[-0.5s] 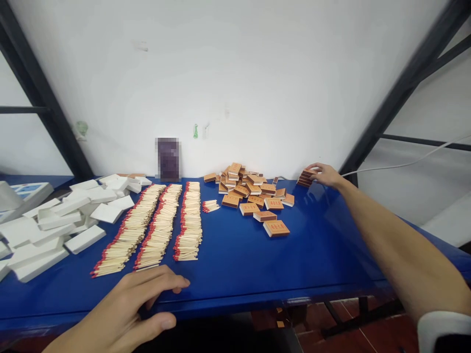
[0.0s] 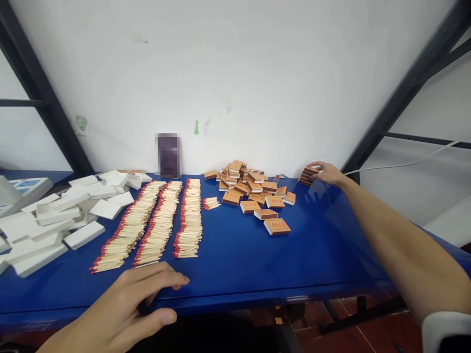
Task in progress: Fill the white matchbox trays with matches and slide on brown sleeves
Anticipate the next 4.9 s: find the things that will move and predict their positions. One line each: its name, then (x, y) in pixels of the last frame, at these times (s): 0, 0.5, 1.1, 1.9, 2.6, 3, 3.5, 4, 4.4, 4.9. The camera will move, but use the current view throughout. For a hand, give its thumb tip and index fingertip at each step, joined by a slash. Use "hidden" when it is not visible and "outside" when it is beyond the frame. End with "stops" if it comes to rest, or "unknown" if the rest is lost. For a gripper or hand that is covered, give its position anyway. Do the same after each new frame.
white matchbox tray: (84, 234) (84, 234) (84, 234) (83, 231) (188, 290) (196, 277) (195, 286) (196, 284) stops
small bunch of matches: (211, 203) (211, 203) (211, 203) (210, 206) (210, 224) stops
red-tipped match: hidden hidden hidden hidden hidden (215, 231) (213, 234) (213, 237) (198, 266) (194, 292)
left hand: (168, 310)/(182, 283) (171, 309)/(185, 284) (76, 237)/(86, 221) (76, 240)/(84, 230) (172, 302)/(195, 281) (181, 275)/(198, 272) (186, 291)/(194, 266) (181, 295)/(190, 267) (183, 295)/(184, 275) (181, 296)/(185, 277)
right hand: (306, 170)/(306, 167) (306, 165)/(306, 162) (277, 230)/(267, 224) (218, 211)/(206, 202) (217, 226)/(212, 223) (223, 229)/(222, 233) (221, 231)/(225, 236) (217, 237)/(225, 240) (210, 264)/(212, 266) (214, 240)/(214, 240)

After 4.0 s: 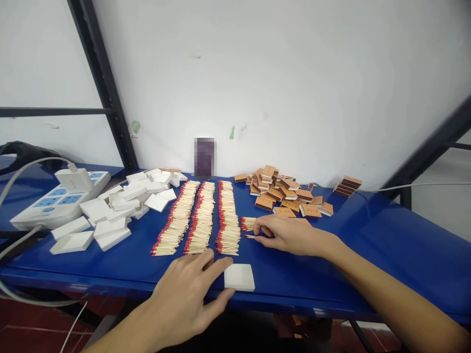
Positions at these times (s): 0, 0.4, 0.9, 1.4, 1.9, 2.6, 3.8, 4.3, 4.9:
red-tipped match: (251, 236) (241, 261) (239, 285) (236, 283) hidden hidden hidden hidden hidden
red-tipped match: hidden hidden hidden hidden hidden hidden (249, 230) (251, 234) (237, 277)
right hand: (255, 237)/(263, 242) (254, 262)/(255, 263) (256, 240)/(255, 239) (256, 229)/(256, 231) (255, 234)/(259, 238) (258, 227)/(257, 228) (254, 230)/(251, 231) (255, 232)/(257, 237) (243, 274)/(243, 276)

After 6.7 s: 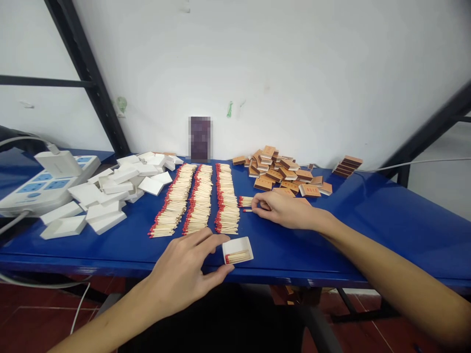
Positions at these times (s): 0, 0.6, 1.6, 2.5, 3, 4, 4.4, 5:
red-tipped match: (249, 210) (237, 252) hidden hidden hidden hidden hidden hidden
right hand: (255, 208)/(257, 213) (242, 231)/(249, 238) (253, 207)/(254, 211) (246, 229)/(247, 231) (254, 205)/(252, 207) (253, 213)/(255, 216) (257, 208)/(259, 211) (258, 207)/(256, 207)

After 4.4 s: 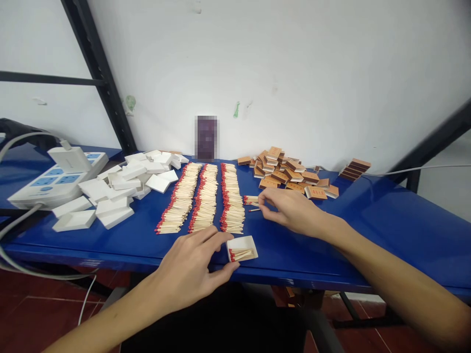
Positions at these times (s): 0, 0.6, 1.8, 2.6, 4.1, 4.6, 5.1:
red-tipped match: hidden hidden (250, 206) (252, 208) (240, 244) hidden hidden
right hand: (263, 208)/(265, 211) (264, 207)/(261, 207) (259, 207)/(260, 211) (259, 204)/(257, 201) (251, 246)/(250, 247) (258, 202)/(258, 204) (260, 206)/(262, 211)

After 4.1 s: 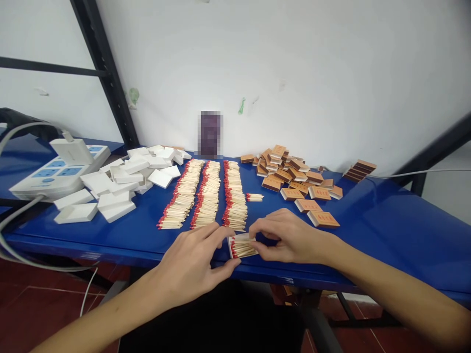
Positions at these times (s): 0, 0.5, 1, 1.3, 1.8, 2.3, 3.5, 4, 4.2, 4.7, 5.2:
right hand: (254, 244)/(253, 245) (262, 201)/(261, 202) (264, 205)/(265, 209) (261, 210)/(262, 212) (264, 202)/(262, 200) (262, 200)/(261, 202) (267, 205)/(268, 208) (258, 216)/(264, 221) (263, 203)/(260, 199) stops

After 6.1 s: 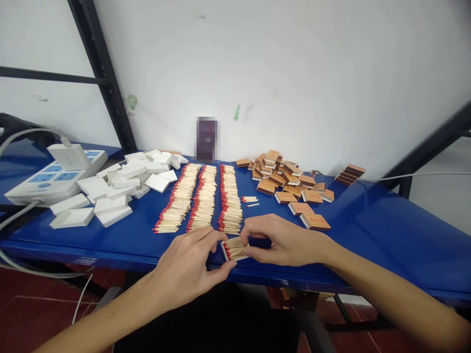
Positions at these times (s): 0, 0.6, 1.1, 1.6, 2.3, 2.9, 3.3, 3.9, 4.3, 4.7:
red-tipped match: (253, 205) (251, 204) (251, 204) (251, 203) (250, 203) (250, 209) (236, 245) hidden hidden hidden
right hand: (246, 249)/(248, 250) (258, 204)/(255, 202) (258, 202)/(254, 202) (256, 203)/(259, 205) (258, 204)/(259, 207) (256, 211)/(259, 214) (247, 249)/(245, 248) (256, 202)/(253, 202) (255, 202)/(248, 200) (254, 200)/(252, 202)

